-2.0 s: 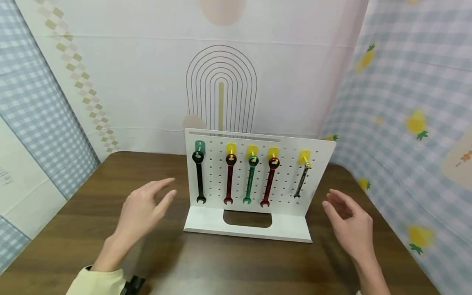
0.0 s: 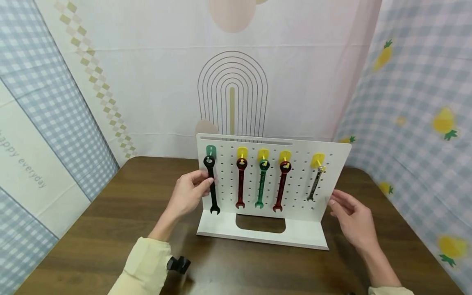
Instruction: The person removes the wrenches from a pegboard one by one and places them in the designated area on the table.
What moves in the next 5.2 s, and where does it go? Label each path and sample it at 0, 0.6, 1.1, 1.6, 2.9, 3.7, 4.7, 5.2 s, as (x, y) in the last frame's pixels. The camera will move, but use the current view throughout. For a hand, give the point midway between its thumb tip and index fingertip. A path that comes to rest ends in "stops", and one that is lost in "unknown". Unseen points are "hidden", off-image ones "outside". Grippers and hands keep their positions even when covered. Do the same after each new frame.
black wrench: (212, 184) (209, 192) (207, 196) (203, 197) (175, 215) (159, 225) (139, 236) (130, 238)
left hand: (214, 180) (213, 184) (212, 186) (208, 184) (182, 202) (168, 211) (151, 221) (142, 223)

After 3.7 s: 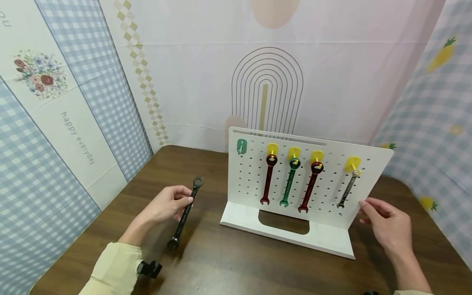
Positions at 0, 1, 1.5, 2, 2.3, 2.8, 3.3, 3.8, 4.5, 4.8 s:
black wrench: (187, 211) (168, 218) (160, 219) (151, 219) (146, 221) (137, 218) (136, 217) (133, 214) stops
left hand: (196, 199) (179, 206) (171, 207) (162, 206) (157, 207) (148, 205) (147, 203) (143, 200) stops

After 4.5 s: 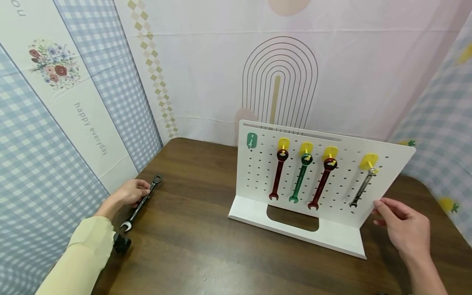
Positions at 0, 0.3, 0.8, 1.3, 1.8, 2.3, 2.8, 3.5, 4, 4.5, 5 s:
left hand: (151, 191) (151, 191) (153, 193) (153, 194) (150, 194) (172, 179) (220, 177) (261, 176) (273, 174) (281, 174) (283, 176)

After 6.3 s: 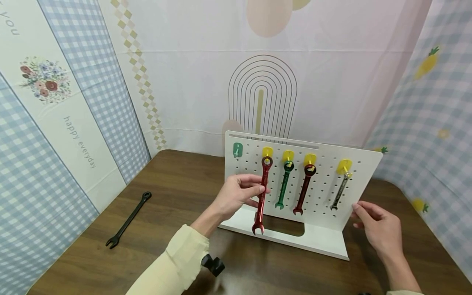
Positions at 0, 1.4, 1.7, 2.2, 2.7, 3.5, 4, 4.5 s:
red wrench: (263, 194) (247, 201) (243, 205) (232, 208) (230, 209) (221, 211) (213, 213) (205, 214)
left hand: (267, 186) (253, 193) (247, 197) (237, 201) (234, 201) (227, 205) (219, 206) (212, 206)

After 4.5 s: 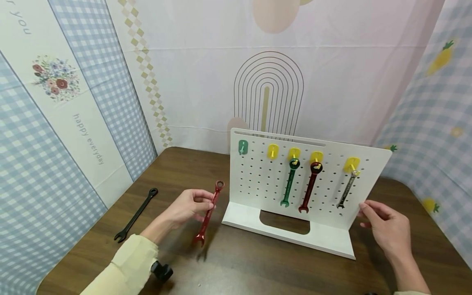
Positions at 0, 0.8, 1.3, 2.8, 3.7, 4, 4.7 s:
red wrench: (210, 211) (196, 212) (186, 214) (161, 219) (157, 219) stops
left hand: (217, 203) (204, 204) (194, 204) (168, 209) (164, 208) stops

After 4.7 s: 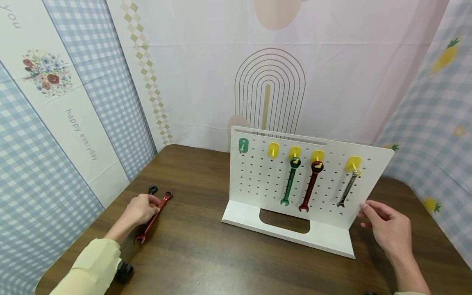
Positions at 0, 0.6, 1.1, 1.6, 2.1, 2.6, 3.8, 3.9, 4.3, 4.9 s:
left hand: (161, 207) (163, 198) (214, 181) (243, 181) (257, 183) (264, 186) (280, 188) (282, 187) (286, 187) (289, 186)

